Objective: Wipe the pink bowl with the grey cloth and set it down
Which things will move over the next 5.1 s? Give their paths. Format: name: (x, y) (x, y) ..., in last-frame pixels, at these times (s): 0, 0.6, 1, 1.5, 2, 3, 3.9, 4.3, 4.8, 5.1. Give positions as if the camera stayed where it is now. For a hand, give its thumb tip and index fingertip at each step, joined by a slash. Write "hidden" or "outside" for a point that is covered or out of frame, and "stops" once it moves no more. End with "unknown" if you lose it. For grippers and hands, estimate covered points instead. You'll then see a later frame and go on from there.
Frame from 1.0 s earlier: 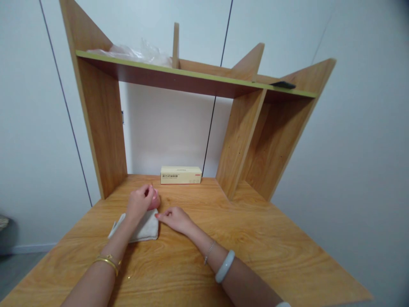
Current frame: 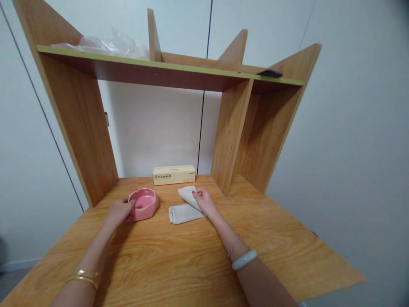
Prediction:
pink bowl: hidden (167, 203) (175, 198) (177, 202) (177, 196) (177, 195) (179, 193) (177, 202) (179, 196) (177, 201)
right hand: (193, 193)/(194, 196) (178, 202)/(184, 190) (185, 202)/(189, 190) (190, 197)/(194, 179) (188, 198)/(193, 186) (188, 196)/(192, 184) (188, 195)/(191, 184) (190, 197)/(195, 177) (190, 196)/(194, 182) (188, 201)/(194, 182)

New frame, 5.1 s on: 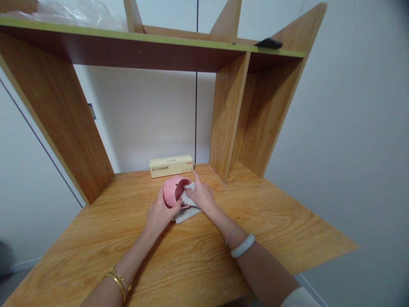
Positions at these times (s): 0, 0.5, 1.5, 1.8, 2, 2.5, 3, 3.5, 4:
pink bowl: (176, 192) (177, 191) (180, 195) (176, 187) (175, 185) (177, 194) (178, 183) (177, 193) (180, 182)
left hand: (179, 200)/(167, 185) (175, 196)/(161, 179) (182, 208)/(169, 183) (179, 199)/(160, 179) (182, 199)/(168, 183) (176, 202)/(168, 187) (181, 200)/(163, 181) (177, 201)/(168, 186) (180, 199)/(160, 178)
right hand: (187, 190)/(192, 171) (189, 186)/(192, 172) (190, 188)/(192, 167) (188, 185)/(190, 172) (182, 186)/(184, 176) (187, 186)/(187, 167) (185, 183)/(186, 174) (187, 185)/(186, 164) (188, 183)/(189, 172)

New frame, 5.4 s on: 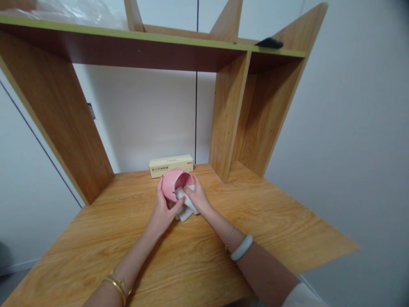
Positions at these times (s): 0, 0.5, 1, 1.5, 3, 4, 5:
pink bowl: hidden (176, 191) (155, 187) (171, 190) (201, 189) stops
grey cloth: (187, 204) (189, 198) (190, 208) (205, 230) (213, 223) (223, 218) (212, 219)
right hand: (185, 186)/(191, 173) (188, 185)/(200, 163) (186, 206)/(188, 199) (178, 191)/(184, 186) (236, 207)/(232, 205) (239, 199)/(240, 196) (214, 216)/(212, 208)

